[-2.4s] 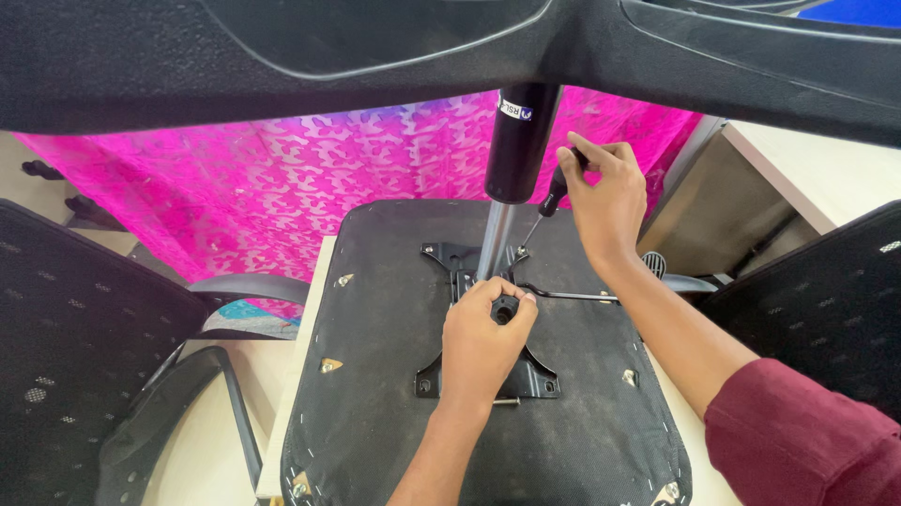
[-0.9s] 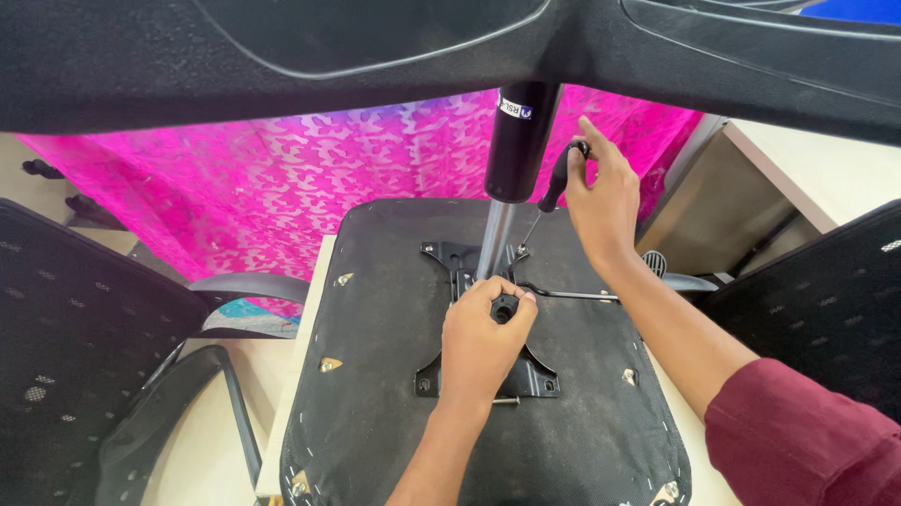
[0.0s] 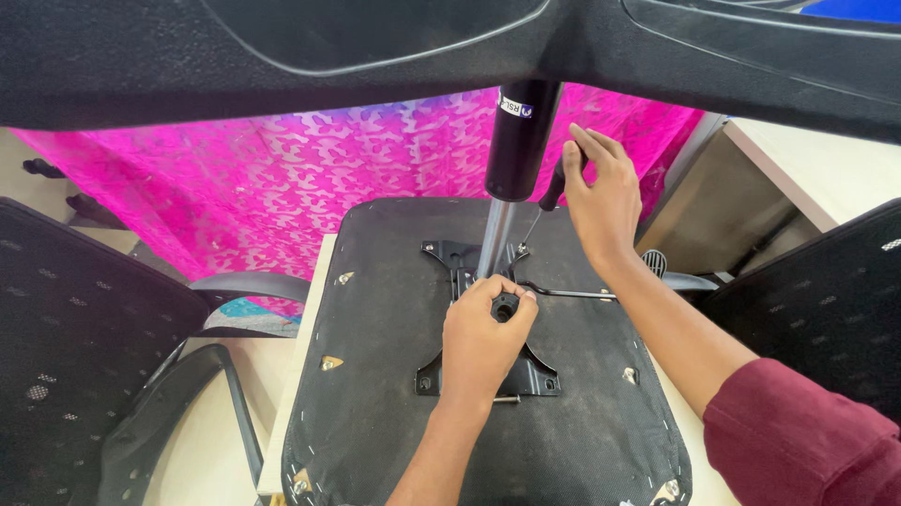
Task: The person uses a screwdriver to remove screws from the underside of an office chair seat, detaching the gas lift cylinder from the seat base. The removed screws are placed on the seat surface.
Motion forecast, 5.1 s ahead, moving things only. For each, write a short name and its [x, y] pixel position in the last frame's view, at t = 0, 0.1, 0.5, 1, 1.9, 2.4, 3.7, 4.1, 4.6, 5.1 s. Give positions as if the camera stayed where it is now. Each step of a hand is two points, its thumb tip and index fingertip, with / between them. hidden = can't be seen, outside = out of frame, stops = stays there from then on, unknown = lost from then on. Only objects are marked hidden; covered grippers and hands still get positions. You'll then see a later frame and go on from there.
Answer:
right hand: [568, 142]/[574, 122] [566, 161]/[572, 143] [563, 156]/[571, 138] [566, 155]/[573, 135] [562, 148]/[571, 131] [568, 163]/[578, 145] [573, 154]/[580, 133] [571, 154]/[577, 128] [579, 142]/[579, 118] [568, 151]/[583, 128]

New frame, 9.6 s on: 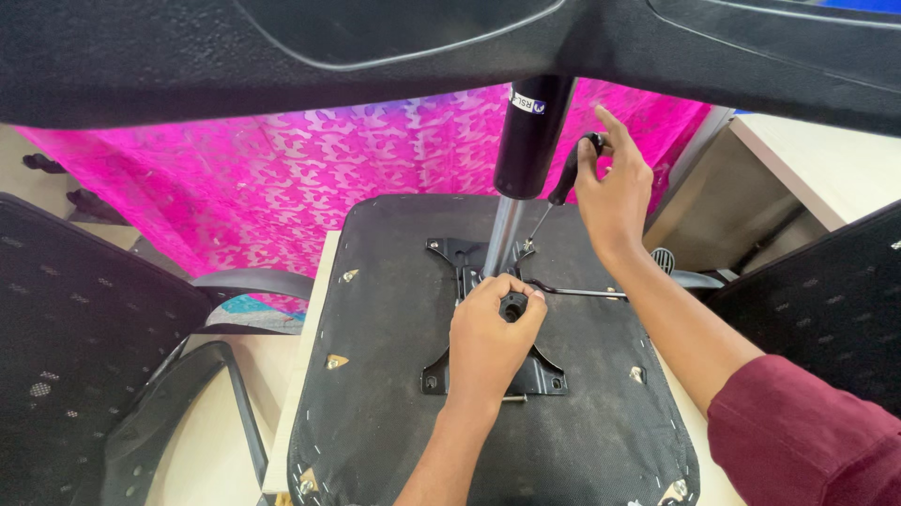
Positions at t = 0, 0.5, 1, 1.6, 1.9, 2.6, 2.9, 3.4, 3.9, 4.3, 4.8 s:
right hand: [582, 139]/[598, 109] [584, 133]/[586, 106] [574, 150]/[584, 133] [584, 136]/[593, 95] [581, 144]/[587, 116] [583, 149]/[591, 129] [578, 146]/[590, 122] [576, 146]/[584, 126] [582, 132]/[593, 101] [583, 138]/[593, 105] [577, 140]/[584, 108]

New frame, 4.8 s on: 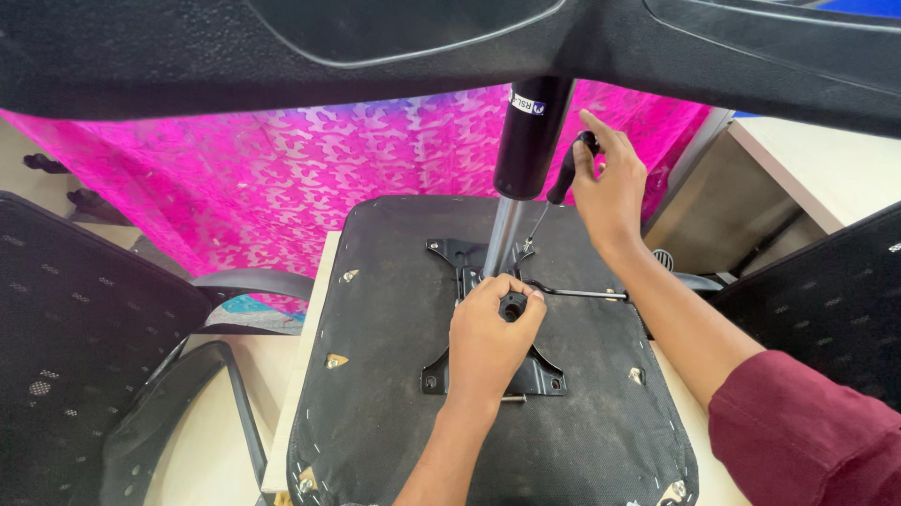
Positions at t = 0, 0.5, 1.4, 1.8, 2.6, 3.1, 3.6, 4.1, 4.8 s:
black-handled screwdriver: [560, 188] [560, 189] [562, 189] [559, 188] [561, 190] [570, 177] [579, 257] [560, 260] [616, 299]
left hand: [536, 295]/[526, 298] [536, 296]/[527, 300] [537, 296]/[526, 298] [537, 296]/[525, 301] [536, 296]/[526, 301] [537, 296]/[527, 299] [537, 296]/[525, 298] [536, 300]/[523, 297] [528, 269]/[513, 261]
right hand: [576, 141]/[583, 109] [572, 140]/[574, 121] [570, 146]/[586, 124] [564, 146]/[579, 119] [574, 149]/[589, 113] [590, 130]/[609, 105] [558, 208]/[548, 231] [539, 218]/[537, 238] [560, 226]/[566, 250]

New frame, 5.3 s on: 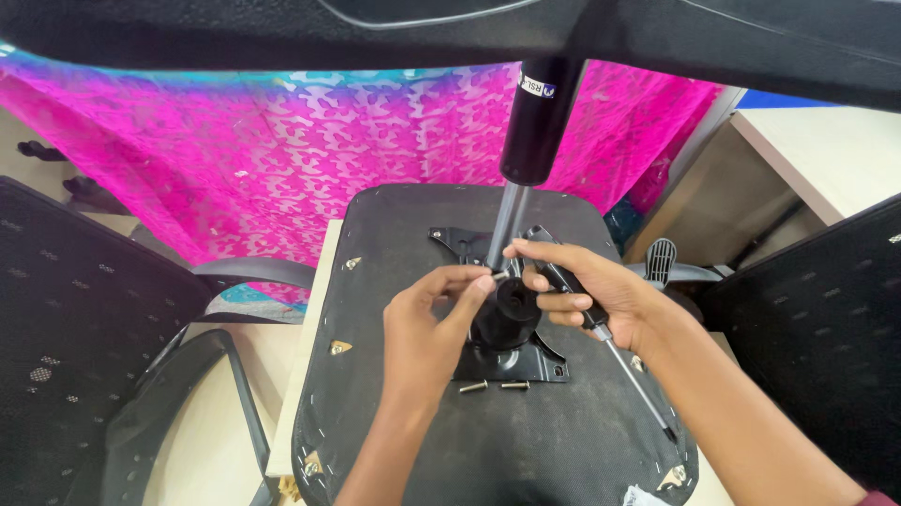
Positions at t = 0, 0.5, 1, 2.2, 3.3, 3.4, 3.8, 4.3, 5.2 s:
black-handled screwdriver: [597, 326] [579, 320] [465, 273] [419, 171] [430, 173] [429, 176] [429, 177] [428, 176] [438, 179]
silver screw: [498, 275] [470, 393] [462, 391] stops
left hand: [482, 284]/[479, 272] [465, 398]/[463, 387] [467, 243]/[457, 226] [431, 166]/[407, 115] [441, 130]/[444, 115] [439, 137]/[436, 118] [442, 142]/[439, 121] [442, 113]/[443, 81] [454, 141]/[456, 115]
right hand: [527, 242]/[514, 260] [514, 231]/[496, 249] [466, 195]/[444, 204] [435, 277]/[470, 304] [439, 274]/[468, 302] stops

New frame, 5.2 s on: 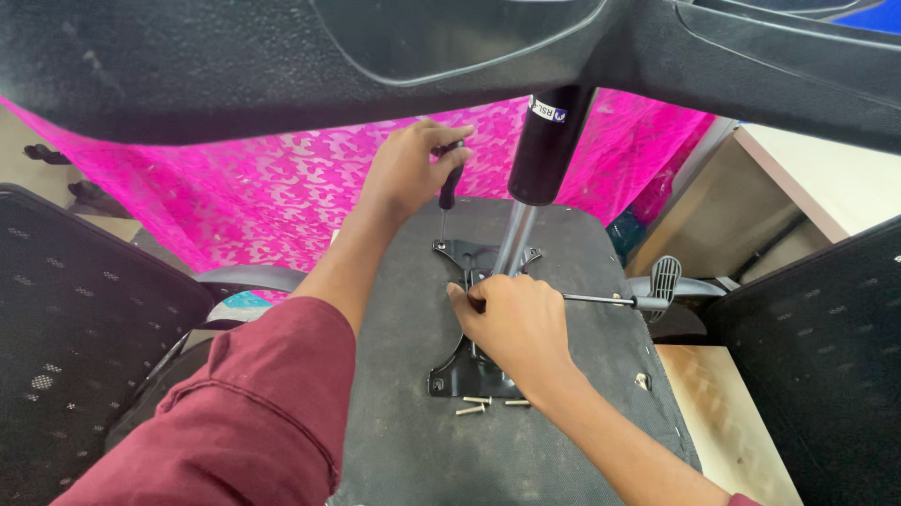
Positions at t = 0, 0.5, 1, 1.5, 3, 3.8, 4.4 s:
left hand: [465, 157]/[467, 131] [458, 154]/[454, 130] [457, 148]/[467, 114] [454, 169]/[453, 137] [469, 162]/[471, 112] [454, 158]/[466, 121] [463, 164]/[464, 122]

